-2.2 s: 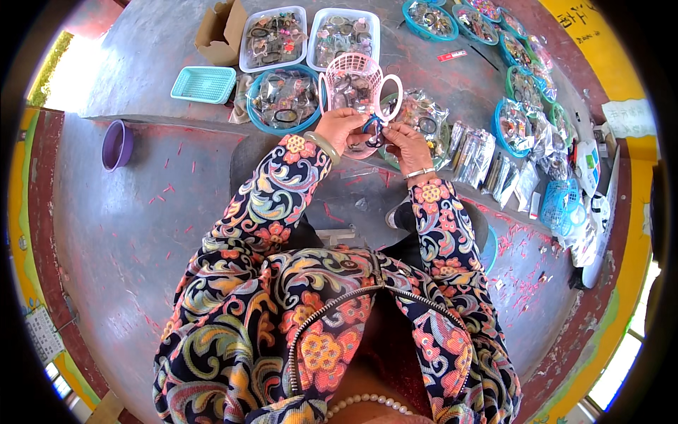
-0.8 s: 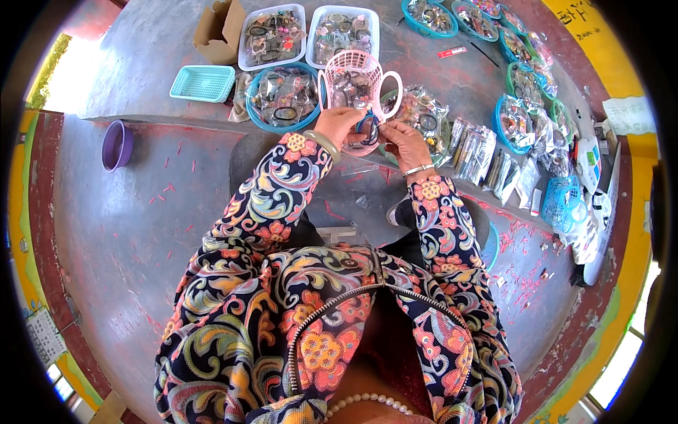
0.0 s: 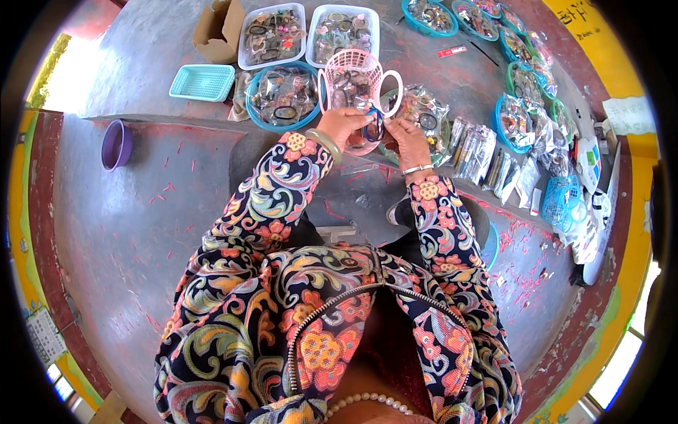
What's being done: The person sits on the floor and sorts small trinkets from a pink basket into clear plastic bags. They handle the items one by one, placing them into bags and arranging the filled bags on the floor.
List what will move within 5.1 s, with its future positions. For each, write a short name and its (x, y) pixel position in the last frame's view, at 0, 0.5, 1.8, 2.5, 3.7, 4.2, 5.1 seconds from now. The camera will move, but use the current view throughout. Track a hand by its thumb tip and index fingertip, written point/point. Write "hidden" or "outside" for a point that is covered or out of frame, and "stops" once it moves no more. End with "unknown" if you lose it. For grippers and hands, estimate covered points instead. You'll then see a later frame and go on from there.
bagged black hair tie with blue ornament: (372, 126) (372, 120) (361, 114) (354, 109) hidden hidden hidden
bagged hair tie with yellow ornament: hidden hidden hidden hidden (428, 144) (423, 120) (382, 130)
left hand: (370, 116)/(372, 117) (375, 126)/(374, 124) (340, 93)/(337, 87) (337, 93)/(344, 91) (343, 100)/(350, 101) (367, 111)/(371, 112) (375, 127)/(379, 125)
right hand: (387, 124)/(385, 129) (379, 132)/(377, 131) (377, 121)/(375, 125) (443, 106)/(436, 107) (431, 157)/(440, 155) (433, 128)/(432, 129) (394, 122)/(390, 126)

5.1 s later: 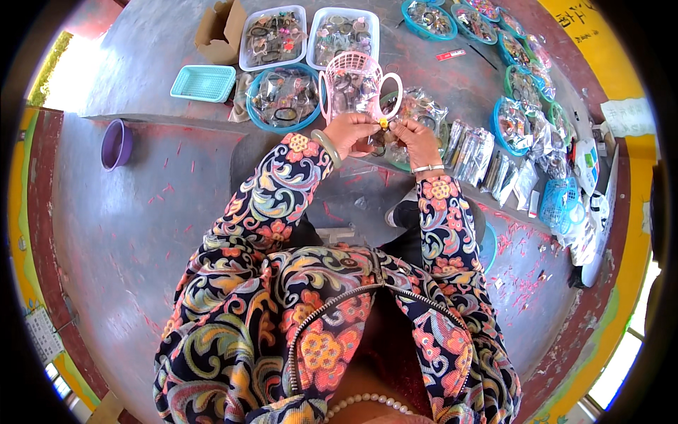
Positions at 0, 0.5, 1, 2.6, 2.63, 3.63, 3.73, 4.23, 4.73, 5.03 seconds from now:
bagged hair tie with yellow ornament: (381, 131) (373, 131) (372, 134) (376, 141) (375, 141) (379, 140) (380, 136) (368, 115) (351, 129) hidden
left hand: (375, 129)/(379, 127) (377, 131)/(379, 128) (378, 138)/(377, 137) (382, 134)/(381, 135) (382, 134)/(381, 135) (380, 151)/(383, 144) (375, 139)/(377, 134) (329, 87)/(333, 86) (330, 89)/(334, 89) (363, 135)/(365, 128)
right hand: (393, 124)/(390, 128) (388, 126)/(384, 128) (386, 124)/(382, 126) (390, 123)/(389, 124) (389, 123)/(388, 124) (394, 125)/(393, 127) (395, 127)/(394, 129) (386, 120)/(383, 122) (386, 121)/(383, 126) (416, 116)/(411, 119)

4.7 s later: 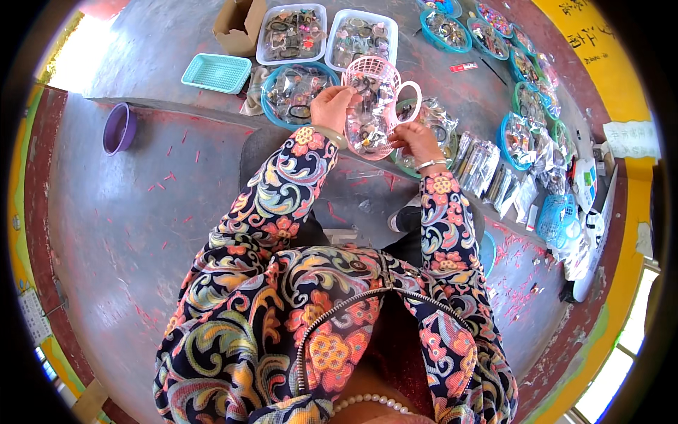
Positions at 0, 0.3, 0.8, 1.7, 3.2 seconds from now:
left hand: (351, 90)/(355, 90) (378, 138)/(380, 132) (361, 148)/(362, 132) (380, 156)/(378, 153) (378, 153)/(376, 153)
right hand: (402, 127)/(397, 132) (431, 125)/(425, 127) (440, 138)/(435, 141) (431, 149)/(432, 145) (422, 145)/(419, 148)

